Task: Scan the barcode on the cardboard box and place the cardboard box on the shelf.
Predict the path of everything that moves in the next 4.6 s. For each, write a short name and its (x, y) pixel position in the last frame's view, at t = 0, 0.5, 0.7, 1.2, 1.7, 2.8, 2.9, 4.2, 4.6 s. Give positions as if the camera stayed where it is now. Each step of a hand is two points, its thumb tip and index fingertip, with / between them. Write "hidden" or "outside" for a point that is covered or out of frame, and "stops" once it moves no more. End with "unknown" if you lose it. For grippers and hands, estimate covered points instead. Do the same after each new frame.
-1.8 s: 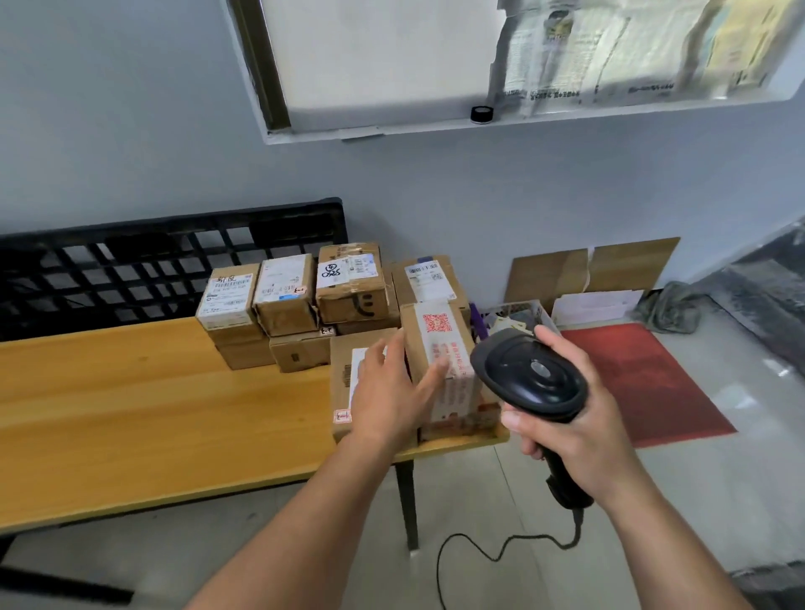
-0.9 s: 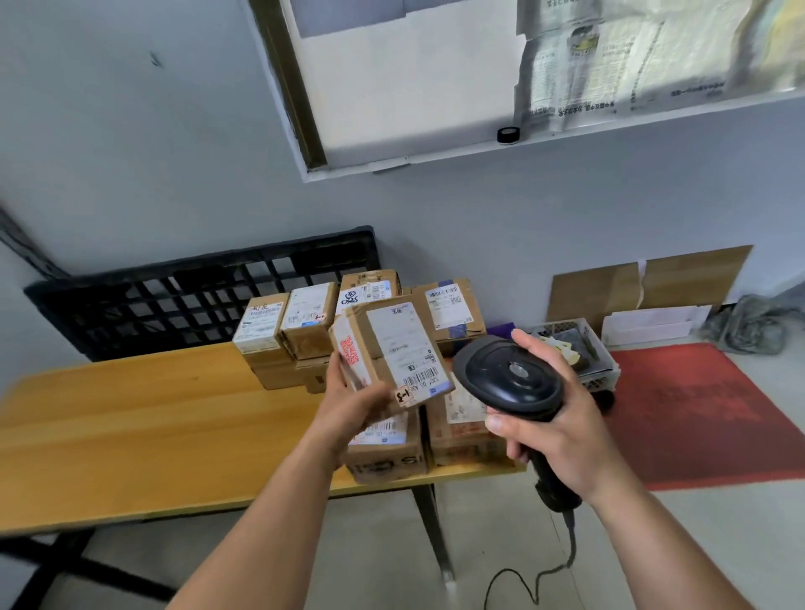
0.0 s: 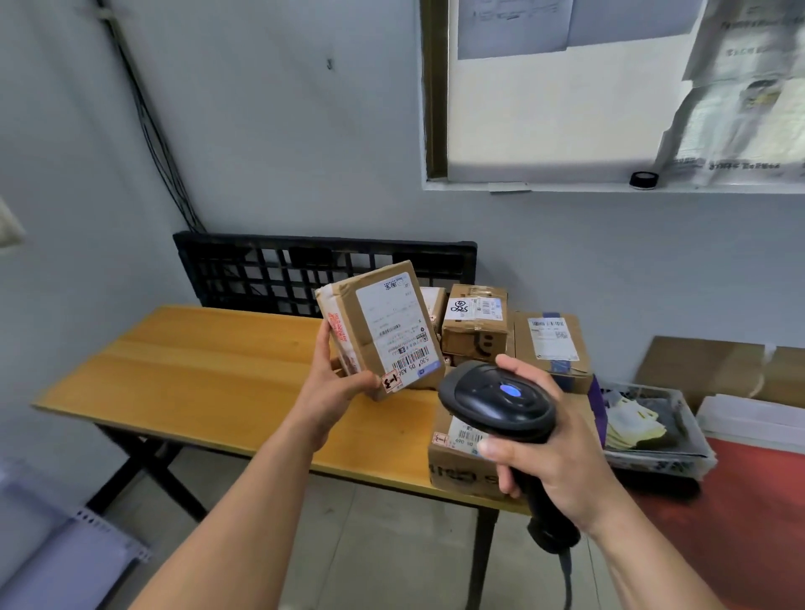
black corded barcode scanner: (503, 409) (448, 416) (367, 434) outside outside outside outside outside outside
cardboard box with red-printed white tape: (380, 330) (303, 361) (216, 379) outside outside outside outside outside outside
left hand: (379, 389)/(334, 316) (306, 415)/(253, 362) (205, 448)/(160, 386) outside outside outside outside outside outside
right hand: (476, 449)/(491, 361) (424, 464)/(433, 361) (343, 497)/(356, 375) outside outside outside outside outside outside

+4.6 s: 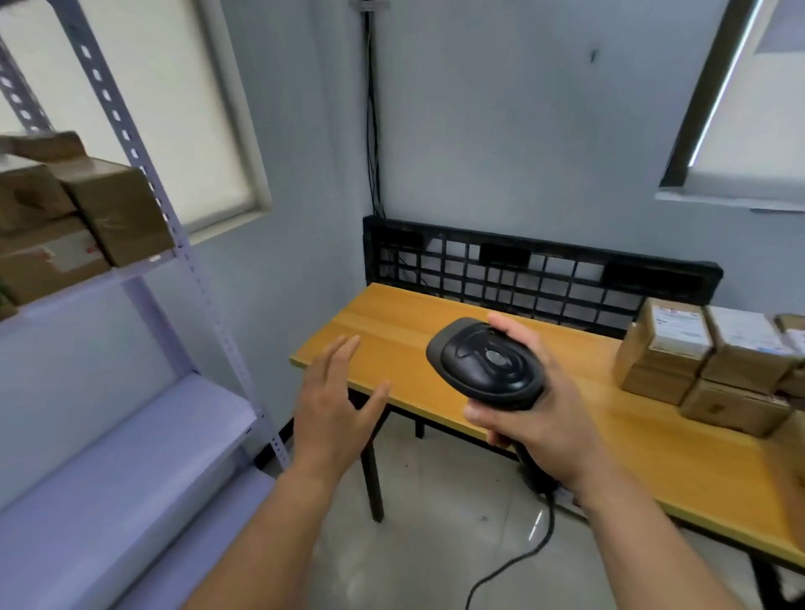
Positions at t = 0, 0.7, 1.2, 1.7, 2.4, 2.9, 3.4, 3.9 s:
black corded barcode scanner: (491, 371) outside outside outside outside outside outside outside
cardboard box with black lettering and scribbled label: (790, 459) (790, 459) (790, 459) outside outside (768, 401) (678, 401) (482, 416)
left hand: (386, 383)/(356, 340) (708, 457)/(672, 403) outside outside outside outside/(764, 385) outside/(646, 389) (560, 546)/(441, 433)
right hand: (459, 419)/(481, 319) outside outside outside outside outside outside outside/(768, 472)

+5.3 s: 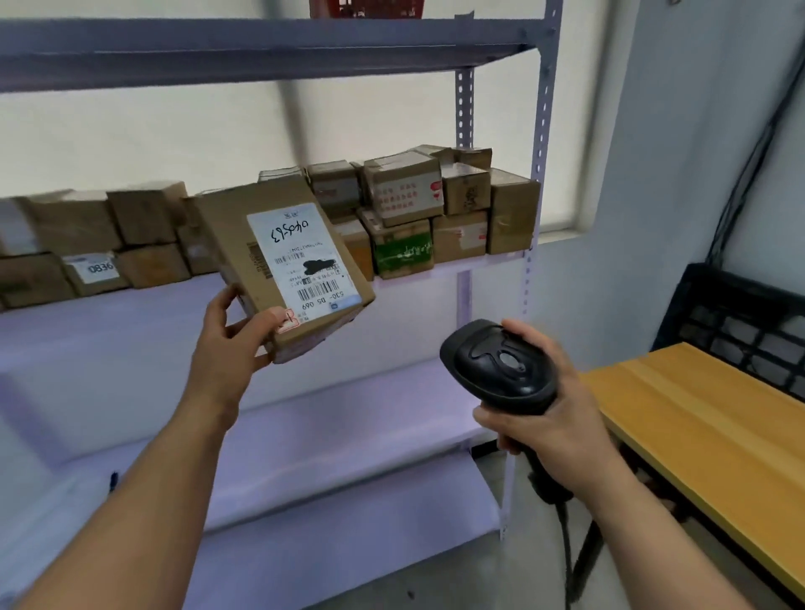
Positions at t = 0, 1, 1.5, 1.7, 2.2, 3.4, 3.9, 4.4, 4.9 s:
black corded barcode scanner: (504, 375) (365, 308) (373, 329) (398, 359) (659, 598) hidden hidden hidden hidden
cardboard box with black lettering and scribbled label: (284, 265) (267, 258) stops
left hand: (278, 307)/(247, 278) (249, 274)/(230, 249) (256, 297)/(217, 275) (280, 345)/(252, 321) (476, 501)/(458, 451) unknown
right hand: (475, 419)/(502, 328) (350, 344)/(358, 275) (359, 363)/(367, 294) (380, 396)/(392, 321) outside/(656, 518) unknown

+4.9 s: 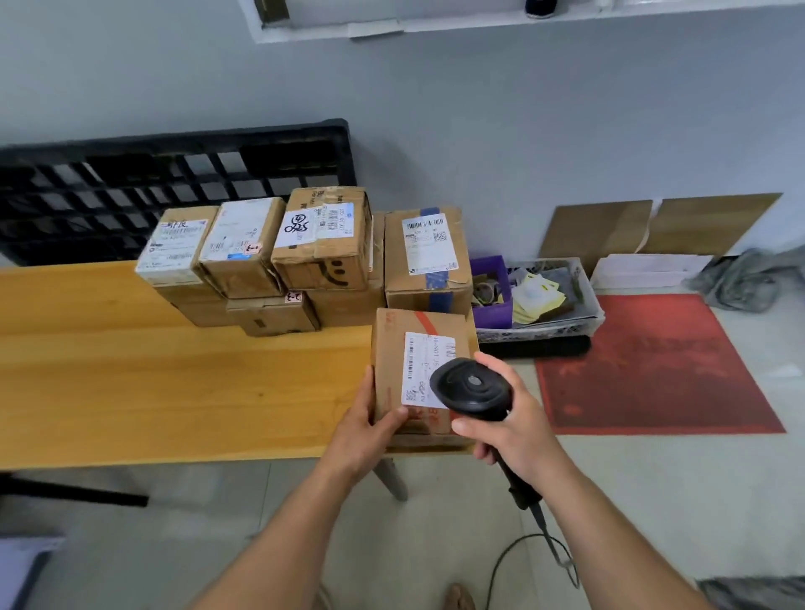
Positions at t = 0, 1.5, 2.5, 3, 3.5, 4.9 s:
black corded barcode scanner: (477, 395) (52, 474) outside outside hidden hidden
flat cardboard box with red stripe tape: (421, 375) outside outside outside hidden hidden
left hand: (407, 403)/(371, 359) outside outside unknown
right hand: (453, 426)/(471, 355) (38, 568)/(0, 387) outside outside unknown

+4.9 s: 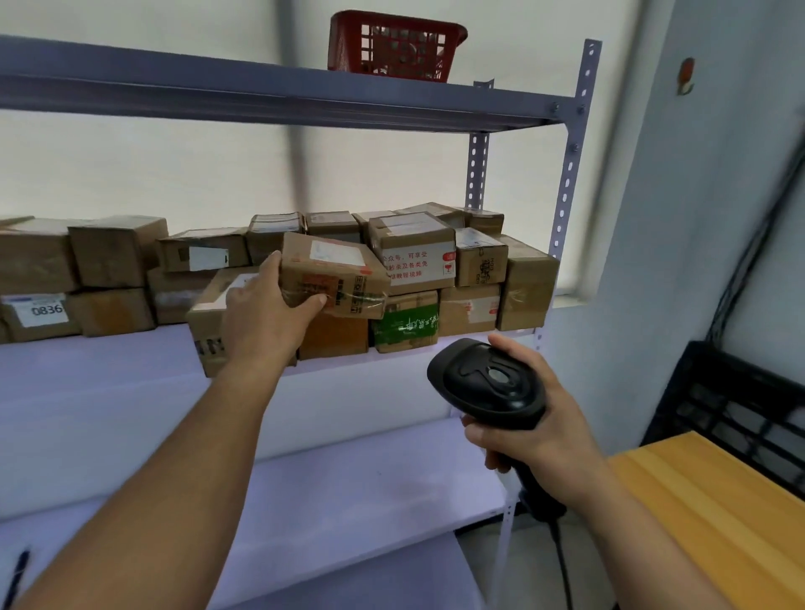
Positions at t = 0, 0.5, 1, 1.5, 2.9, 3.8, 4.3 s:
black corded barcode scanner: (492, 391) (479, 401) (513, 441) outside hidden hidden hidden
left hand: (322, 290)/(276, 247) (319, 284)/(276, 256) (326, 307)/(270, 260) (590, 530)/(564, 468) outside outside unknown
right hand: (469, 435)/(487, 343) (456, 445)/(476, 353) (480, 487)/(511, 386) outside unknown

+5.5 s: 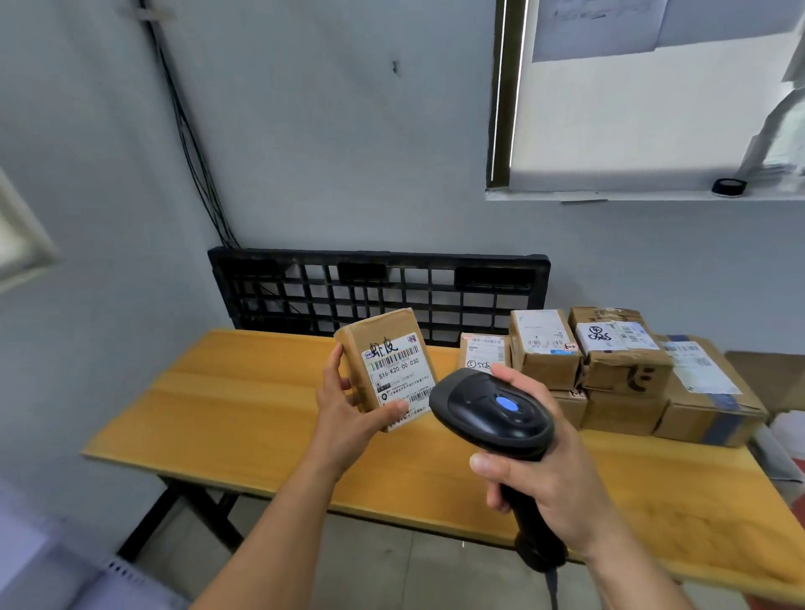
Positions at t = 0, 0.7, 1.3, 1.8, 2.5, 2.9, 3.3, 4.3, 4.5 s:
black corded barcode scanner: (498, 421) (230, 509) outside hidden hidden hidden hidden hidden outside
small cardboard box with handwritten characters on label: (387, 367) (77, 507) hidden hidden hidden hidden hidden hidden hidden
left hand: (407, 411)/(346, 341) (156, 528)/(71, 466) outside unknown
right hand: (467, 471)/(485, 369) (185, 597)/(230, 433) outside unknown

